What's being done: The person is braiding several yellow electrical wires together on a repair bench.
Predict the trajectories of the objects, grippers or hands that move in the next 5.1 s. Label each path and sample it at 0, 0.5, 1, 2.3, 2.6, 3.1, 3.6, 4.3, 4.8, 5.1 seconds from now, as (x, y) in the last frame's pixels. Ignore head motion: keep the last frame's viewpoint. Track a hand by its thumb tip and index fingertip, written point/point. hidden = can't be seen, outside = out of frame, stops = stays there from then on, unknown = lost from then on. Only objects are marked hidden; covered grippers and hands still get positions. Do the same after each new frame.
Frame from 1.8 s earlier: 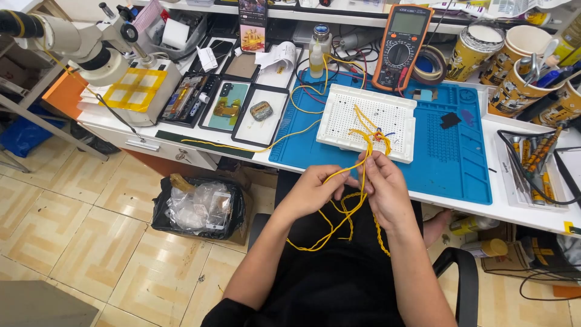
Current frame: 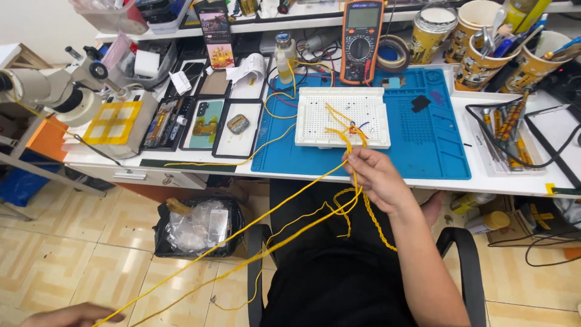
bunch of yellow wires: (348, 163) (354, 161) (346, 161) (340, 161) (335, 161) (338, 163) (337, 161) (336, 164) (344, 170) (341, 164)

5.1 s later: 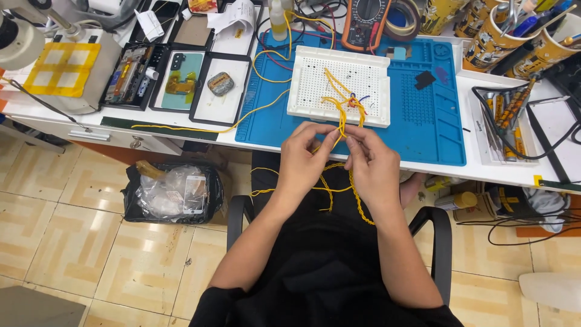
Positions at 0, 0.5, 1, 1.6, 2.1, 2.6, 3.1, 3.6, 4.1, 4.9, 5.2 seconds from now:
bunch of yellow wires: (340, 138) (337, 136) (341, 125) (335, 127) (334, 134) (335, 138) (337, 136) (338, 132) (337, 140) (337, 144) (332, 147)
left hand: (334, 133)/(335, 129) (324, 125)/(324, 124) (333, 131)/(330, 127) (323, 133)/(323, 131) (322, 131)/(324, 119) (322, 132)/(330, 124) (329, 134)/(332, 121) (334, 145)/(340, 126) (327, 148)/(334, 129) (335, 159)/(336, 134) (325, 154)/(327, 150)
right hand: (353, 140)/(347, 128) (352, 134)/(342, 122) (363, 119)/(361, 115) (357, 132)/(343, 118) (353, 134)/(342, 129) (355, 131)/(345, 128) (352, 135)/(342, 124) (338, 143)/(339, 132) (345, 149)/(340, 131) (345, 155)/(338, 136) (348, 150)/(339, 135)

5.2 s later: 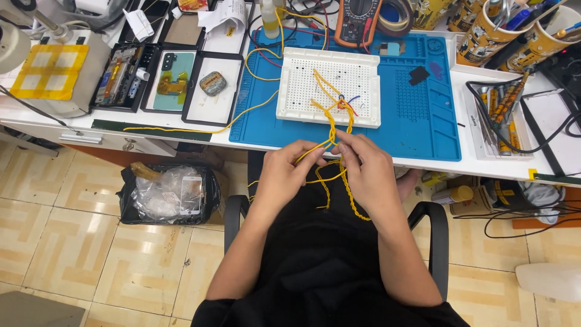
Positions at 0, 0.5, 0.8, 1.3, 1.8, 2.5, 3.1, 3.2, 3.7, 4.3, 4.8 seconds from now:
bunch of yellow wires: (328, 144) (325, 146) (324, 142) (329, 144) (329, 146) (329, 149) (319, 143) (319, 141) (322, 140) (312, 147) (314, 149)
left hand: (321, 151)/(323, 147) (326, 162)/(329, 154) (333, 162)/(332, 156) (319, 162)/(335, 151) (325, 164)/(326, 150) (323, 164)/(328, 153) (333, 153)/(316, 127) (333, 153)/(324, 127) (321, 142)/(324, 142) (311, 128)/(316, 129) (313, 133)/(321, 136)
right hand: (344, 146)/(335, 131) (336, 144)/(331, 135) (332, 145)/(330, 136) (339, 142)/(336, 131) (335, 146)/(333, 133) (334, 152)/(330, 134) (327, 153)/(321, 134) (327, 151)/(321, 134) (333, 148)/(346, 131) (310, 186)/(309, 175) (332, 237)/(329, 230)

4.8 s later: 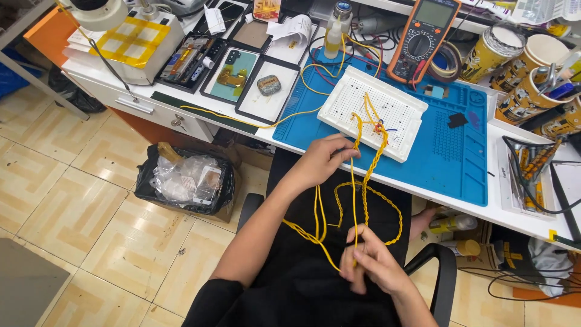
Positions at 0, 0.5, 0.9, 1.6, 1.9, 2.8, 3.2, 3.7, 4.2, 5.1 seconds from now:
bunch of yellow wires: (352, 165) (356, 162) (359, 163) (352, 161) (354, 159) (356, 165) (354, 166) (351, 175) (344, 168) (360, 176)
left hand: (354, 151)/(360, 156) (355, 153)/(360, 154) (358, 152)/(359, 153) (351, 154)/(357, 155) (349, 157)/(355, 150) (350, 163)/(350, 159) (353, 174)/(355, 157) (349, 174)/(349, 159) (351, 172)/(342, 165) (331, 194)/(330, 187)
right hand: (354, 250)/(349, 245) (439, 290)/(405, 284) (480, 309)/(476, 299) (347, 177)/(360, 153) (362, 166)/(363, 147) (366, 169)/(364, 153) (361, 167)/(360, 154) (357, 168)/(355, 157) (344, 181)/(349, 163) (366, 165)/(363, 166)

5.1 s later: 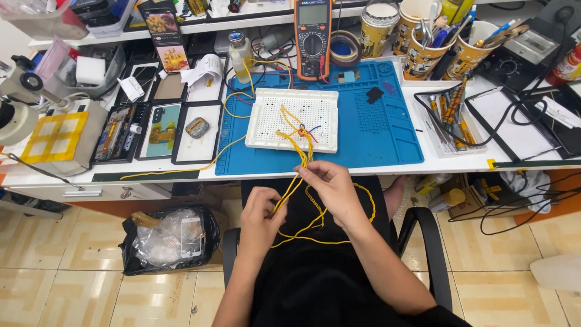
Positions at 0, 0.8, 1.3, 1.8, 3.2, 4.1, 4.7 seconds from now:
left hand: (283, 204)/(277, 199) (152, 299)/(151, 293) outside unknown
right hand: (296, 168)/(295, 169) (313, 162)/(308, 164) (292, 177)/(293, 182) (292, 180)/(292, 185) (294, 179)/(295, 188) (297, 187)/(292, 182) (299, 185)/(297, 178)

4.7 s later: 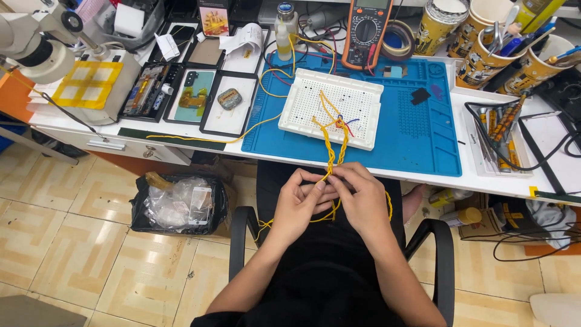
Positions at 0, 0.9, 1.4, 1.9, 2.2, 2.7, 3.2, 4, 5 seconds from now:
left hand: (325, 183)/(326, 178) (325, 193)/(322, 187) (322, 190)/(318, 210) (320, 185)/(315, 206) (317, 184)/(316, 197) (317, 180)/(318, 179) (316, 180)/(322, 173) (322, 186)/(330, 173) (292, 199)/(285, 203)
right hand: (332, 177)/(330, 170) (335, 179)/(336, 162) (327, 174)/(323, 169) (328, 175)/(324, 178) (326, 178)/(325, 179) (326, 184)/(325, 178) (332, 184)/(327, 169) (335, 180)/(336, 166) (346, 174)/(343, 177)

